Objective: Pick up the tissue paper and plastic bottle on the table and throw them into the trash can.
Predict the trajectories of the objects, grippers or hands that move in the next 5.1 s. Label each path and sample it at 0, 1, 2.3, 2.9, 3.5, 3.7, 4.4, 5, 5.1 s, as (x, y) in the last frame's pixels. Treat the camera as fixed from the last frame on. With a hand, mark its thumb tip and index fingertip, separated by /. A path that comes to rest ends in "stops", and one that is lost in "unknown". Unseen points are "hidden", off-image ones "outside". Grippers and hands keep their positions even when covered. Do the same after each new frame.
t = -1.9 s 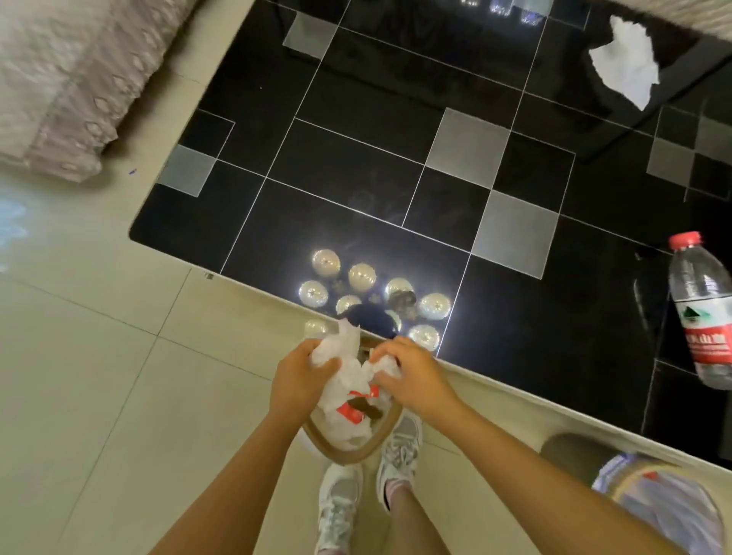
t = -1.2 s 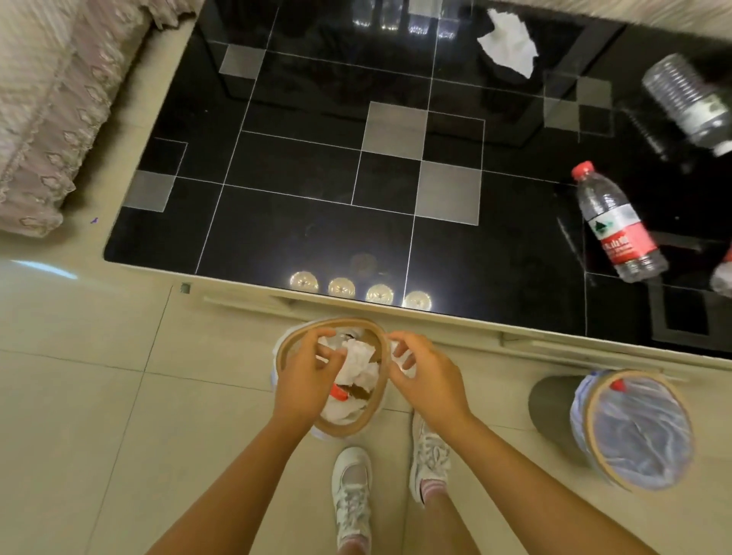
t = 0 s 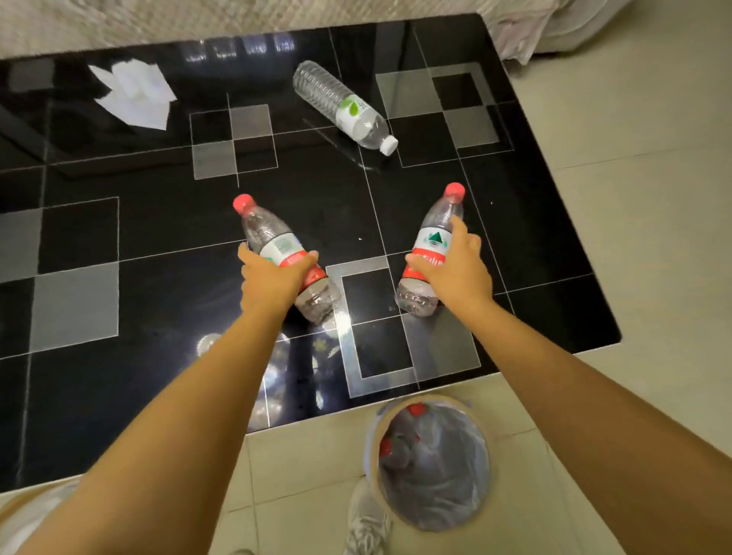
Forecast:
white tissue sheet: (136, 94) (136, 94) (136, 94) (136, 94) (136, 94) (136, 94) (149, 122) (232, 189) (267, 224)
red-capped water bottle with red and white label: (286, 256) (437, 407) (445, 458) (445, 458) hidden hidden hidden hidden hidden
red-capped water bottle with red and white label: (432, 248) (485, 438) (474, 506) hidden hidden hidden hidden hidden hidden
white-capped bottle with green leaf label: (343, 108) (343, 108) (343, 108) (343, 108) (341, 112) (278, 115) (221, 120) (294, 209) (325, 248)
left hand: (318, 249)/(249, 242) (466, 450)/(444, 393) (479, 403)/(478, 374) (377, 196)/(371, 164) (270, 126)/(247, 86) (199, 95)/(158, 46) (156, 118)/(145, 113) (242, 201)/(237, 185) (276, 235)/(271, 215)
right hand: (409, 256)/(453, 218) (446, 458)/(487, 421) (506, 411)/(512, 378) (406, 222)/(413, 190) (359, 147)/(376, 102) (303, 149)/(304, 107) (238, 153)/(242, 117) (293, 228)/(308, 209) (319, 277)/(338, 257)

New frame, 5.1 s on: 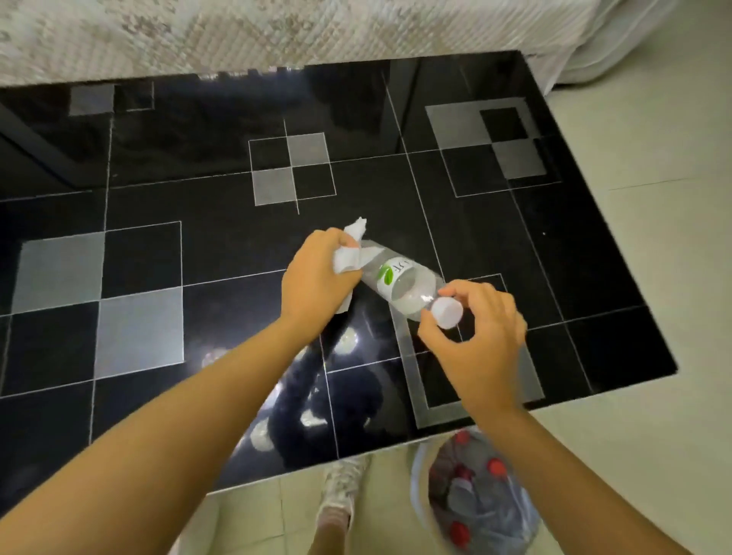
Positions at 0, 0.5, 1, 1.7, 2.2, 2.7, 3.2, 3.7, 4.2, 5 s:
white tissue sheet: (352, 256) (495, 422) (456, 444) (379, 414) (204, 491) (153, 502) (366, 472) stops
white-capped bottle with green leaf label: (398, 278) (541, 529) (496, 521) (457, 471) stops
left hand: (359, 267)/(356, 248) (557, 500)/(557, 469) (513, 529)/(508, 499) (420, 538)/(412, 512) outside outside outside outside outside outside
right hand: (420, 314)/(439, 294) outside outside outside/(476, 536) outside outside outside outside outside outside

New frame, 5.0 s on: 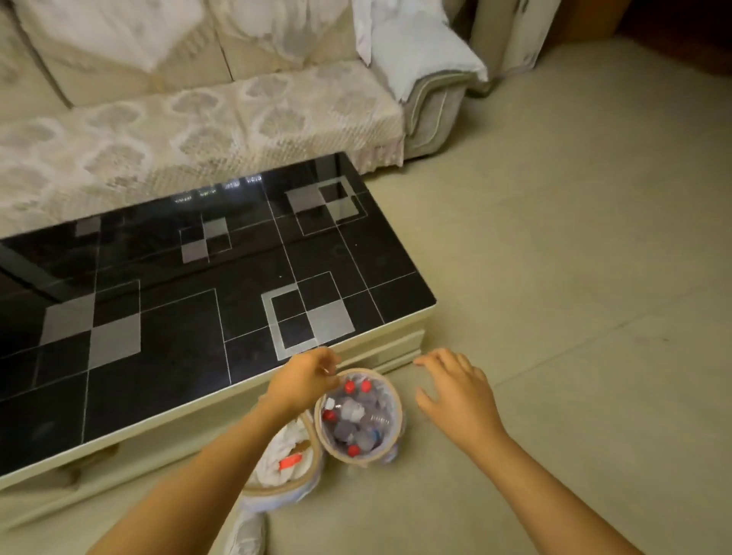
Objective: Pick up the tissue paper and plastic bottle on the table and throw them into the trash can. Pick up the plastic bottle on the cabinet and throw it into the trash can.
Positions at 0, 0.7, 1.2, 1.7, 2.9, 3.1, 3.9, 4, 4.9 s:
left hand: (344, 378)/(339, 366) outside outside outside outside outside outside outside outside
right hand: (419, 394)/(418, 375) outside outside outside outside outside outside outside outside

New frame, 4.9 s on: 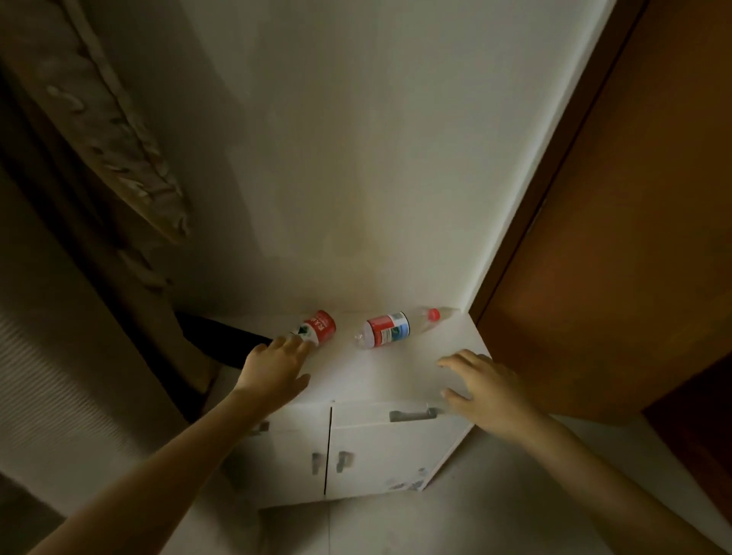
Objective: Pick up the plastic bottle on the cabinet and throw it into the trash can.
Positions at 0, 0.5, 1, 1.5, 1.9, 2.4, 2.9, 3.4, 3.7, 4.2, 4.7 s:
red-capped water bottle with red and white label: (312, 332) (314, 332) (295, 330) (200, 394) hidden hidden hidden hidden hidden hidden hidden
red-capped bottle with red and blue label: (395, 328) (396, 326) (375, 317) (294, 347) outside hidden hidden hidden hidden hidden hidden
left hand: (313, 371)/(312, 338) (318, 342)/(312, 307) (314, 328)/(301, 290) (233, 382)/(178, 334) unknown
right hand: (438, 385)/(434, 353) (406, 319)/(388, 295) (380, 320)/(361, 304) (304, 360)/(268, 341) outside unknown

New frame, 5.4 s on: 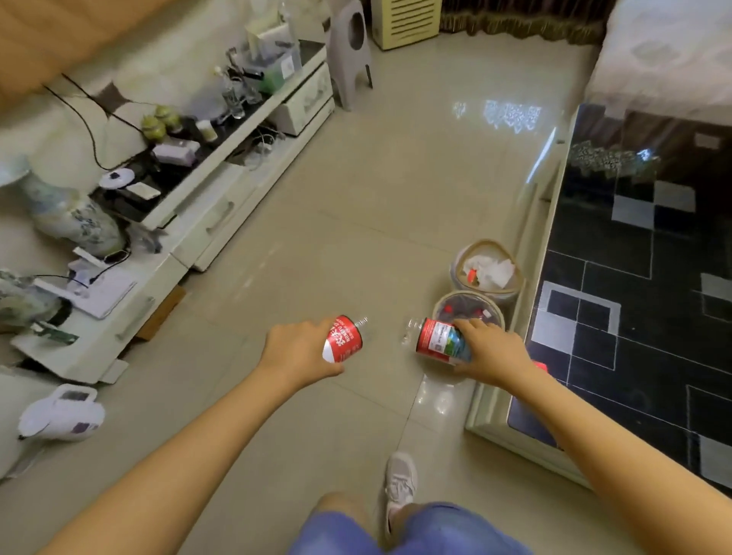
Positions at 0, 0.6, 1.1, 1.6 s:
red-capped water bottle with red and white label: (320, 349) (425, 289) (443, 311) (458, 300)
red-capped bottle with red and blue label: (460, 344) (480, 301) (469, 320) (471, 314)
left hand: (346, 362)/(341, 317) (446, 282)/(430, 274) (454, 306)/(451, 303) (461, 291)/(457, 296)
right hand: (447, 366)/(451, 322) (464, 297)/(483, 304) (463, 305)/(467, 323) (479, 307)/(476, 318)

